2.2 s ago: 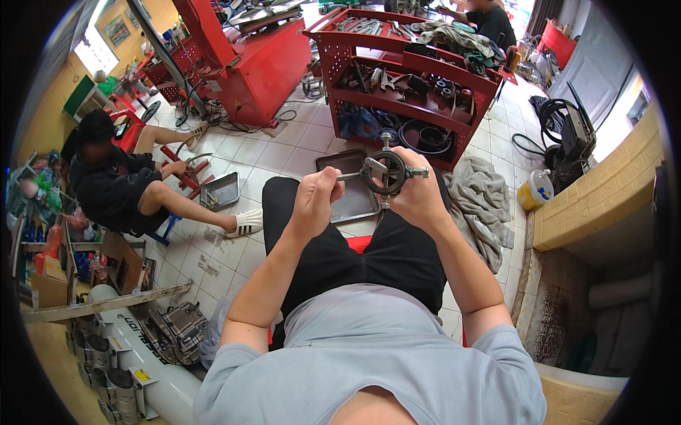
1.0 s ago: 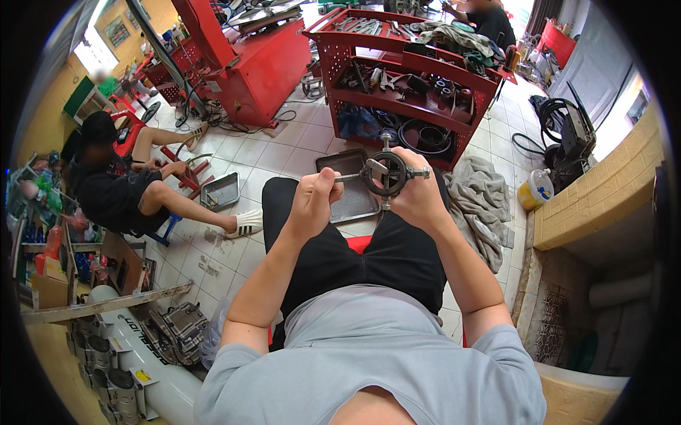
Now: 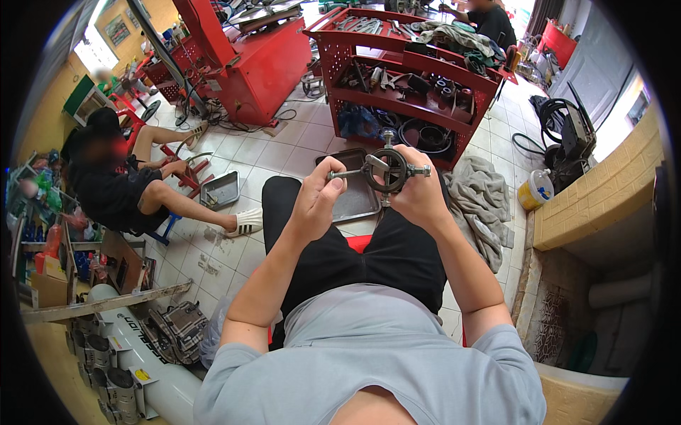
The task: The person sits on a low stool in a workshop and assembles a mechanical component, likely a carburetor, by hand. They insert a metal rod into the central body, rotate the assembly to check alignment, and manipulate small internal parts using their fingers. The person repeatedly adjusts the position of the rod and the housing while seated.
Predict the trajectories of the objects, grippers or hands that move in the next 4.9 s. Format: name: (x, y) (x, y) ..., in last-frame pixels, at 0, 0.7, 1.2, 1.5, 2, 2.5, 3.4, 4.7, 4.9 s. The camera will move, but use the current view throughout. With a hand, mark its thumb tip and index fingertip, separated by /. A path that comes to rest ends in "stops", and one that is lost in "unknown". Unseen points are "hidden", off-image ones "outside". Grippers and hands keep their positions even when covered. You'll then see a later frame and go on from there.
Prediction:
cylindrical metal housing with central rod: (386, 171) (379, 180) (388, 166) (388, 167) (371, 168) (371, 169) (362, 180) (345, 181) (343, 179)
silver hex bolt: (346, 174) (345, 180) (345, 170) (334, 181) (343, 188) (352, 190) hidden hidden hidden
silver hex bolt with nut: (419, 171) (411, 181) (421, 164) (421, 164) (394, 151) (391, 148) (389, 174) (373, 175) (373, 173)
left hand: (336, 169)/(341, 185) (327, 158)/(339, 176) (337, 172)/(335, 166) (313, 163)/(326, 171) (333, 166)/(346, 166) (345, 175)/(358, 171) (370, 201)/(360, 175) (356, 202)/(348, 174) (356, 201)/(349, 171)
right hand: (374, 183)/(384, 159) (377, 183)/(385, 159) (376, 184)/(384, 165) (382, 185)/(383, 160) (370, 194)/(378, 175) (363, 193)/(375, 167) (392, 162)/(397, 178) (380, 180)/(378, 166) (379, 182)/(378, 160)

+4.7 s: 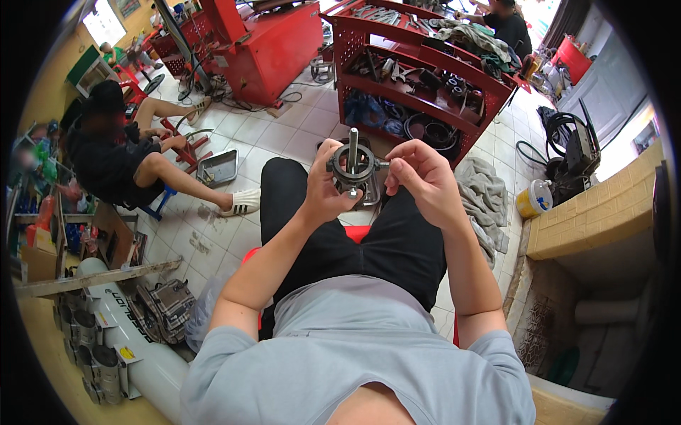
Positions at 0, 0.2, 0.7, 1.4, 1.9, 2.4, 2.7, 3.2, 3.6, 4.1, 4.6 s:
right hand: (390, 171)/(389, 157) (390, 173)/(390, 150) (394, 162)/(393, 148) (390, 171)/(390, 140) (392, 170)/(394, 135) (394, 173)/(402, 123) (392, 171)/(400, 127) (395, 173)/(398, 134) (395, 168)/(400, 130) (397, 161)/(399, 129) (396, 172)/(395, 133)

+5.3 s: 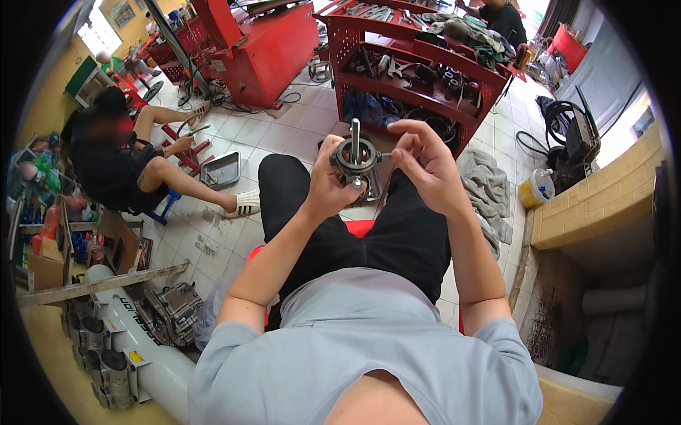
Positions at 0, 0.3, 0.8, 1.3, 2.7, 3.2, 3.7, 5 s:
cylindrical metal housing with central rod: (355, 161) (359, 164) (353, 159) (343, 155) stops
right hand: (393, 158)/(392, 125) (399, 149)/(392, 126) (403, 149)/(396, 128) (396, 155)/(393, 130) (390, 154)/(388, 144) (395, 147)/(393, 154) (394, 154)/(393, 146) (398, 143)/(394, 149)

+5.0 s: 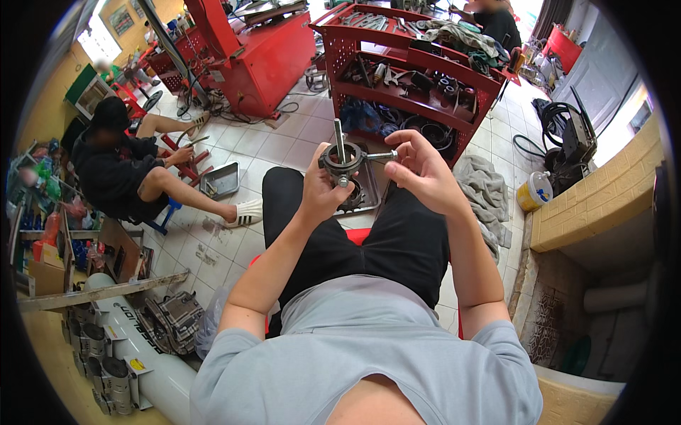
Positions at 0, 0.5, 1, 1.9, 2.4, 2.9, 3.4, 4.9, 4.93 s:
cylindrical metal housing with central rod: (343, 166) (342, 164) (344, 164) (342, 161) (344, 162) (342, 160) (342, 172) (327, 151) (327, 150)
silver hex bolt with nut: (381, 156) (378, 153) (380, 154) (378, 151) (380, 153) (380, 150) (367, 161) (364, 114) (364, 113)
left hand: (355, 183)/(350, 159) (352, 183)/(348, 157) (352, 182)/(348, 156) (350, 173)/(349, 158) (354, 180)/(350, 153) (350, 175)/(352, 157) (345, 180)/(350, 172) (319, 139)/(337, 128) (318, 140)/(337, 129)
right hand: (392, 153)/(389, 158) (392, 158)/(389, 156) (392, 155)/(387, 152) (394, 151)/(388, 146) (394, 154)/(393, 148) (391, 153)/(392, 143) (380, 154)/(379, 156) (276, 281)/(261, 258) (272, 275)/(260, 251)

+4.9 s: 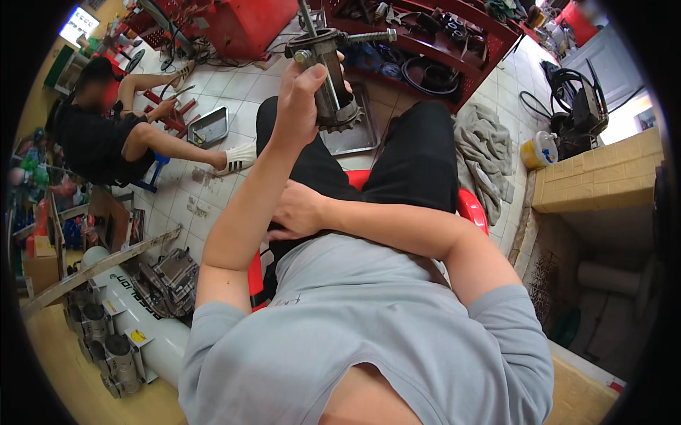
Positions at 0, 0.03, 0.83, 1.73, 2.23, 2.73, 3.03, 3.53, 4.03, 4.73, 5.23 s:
cylindrical metal housing with central rod: (326, 79) (326, 78) (298, 76) (300, 72) (345, 89) (342, 86) (351, 66) (349, 57) (312, 61) (359, 67) (361, 61)
silver hex bolt: (331, 90) (331, 90) (299, 75) (306, 82) hidden hidden hidden hidden hidden hidden (326, 150)
silver hex bolt with nut: (371, 37) (372, 37) (307, 36) (341, 22) (392, 74) (405, 69) (396, 34) hidden hidden hidden (325, 71)
left hand: (316, 64)/(338, 54) (315, 65)/(337, 55) (267, 51)/(305, 47) (289, 56)/(314, 48) (359, 119)/(352, 83) (355, 106)/(349, 81) (358, 70)/(360, 60) (347, 54)/(355, 51) (300, 51)/(315, 54) (333, 131)/(336, 135) (314, 146)/(309, 147)
right hand: (269, 231)/(251, 208) (264, 226)/(250, 200) (335, 199)/(345, 197) (263, 210)/(260, 201) (404, 60)/(411, 92) (416, 76)/(415, 74) (412, 36)/(411, 44) (365, 34)/(365, 33) (367, 74)/(371, 80) (346, 62)/(350, 69) (347, 59)/(354, 67)

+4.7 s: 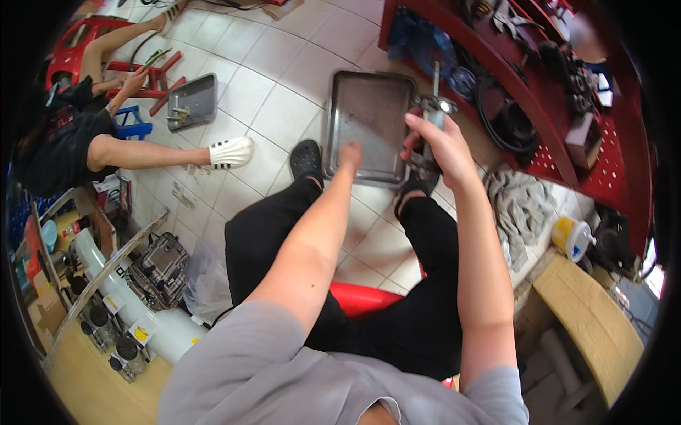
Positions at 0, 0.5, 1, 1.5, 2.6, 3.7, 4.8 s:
cylindrical metal housing with central rod: (429, 130) (439, 126) (430, 178) (377, 269) (363, 286) outside outside
short-protruding silver hex bolt: hidden hidden hidden hidden (392, 290) outside outside
left hand: (358, 143)/(361, 148) (330, 142)/(324, 137) (401, 123)/(416, 119) (385, 298)/(377, 248) (378, 302)/(373, 262) outside outside
right hand: (409, 117)/(412, 117) (414, 120)/(420, 122) (401, 196)/(408, 168) (359, 280)/(406, 259) (399, 290)/(393, 299) outside outside

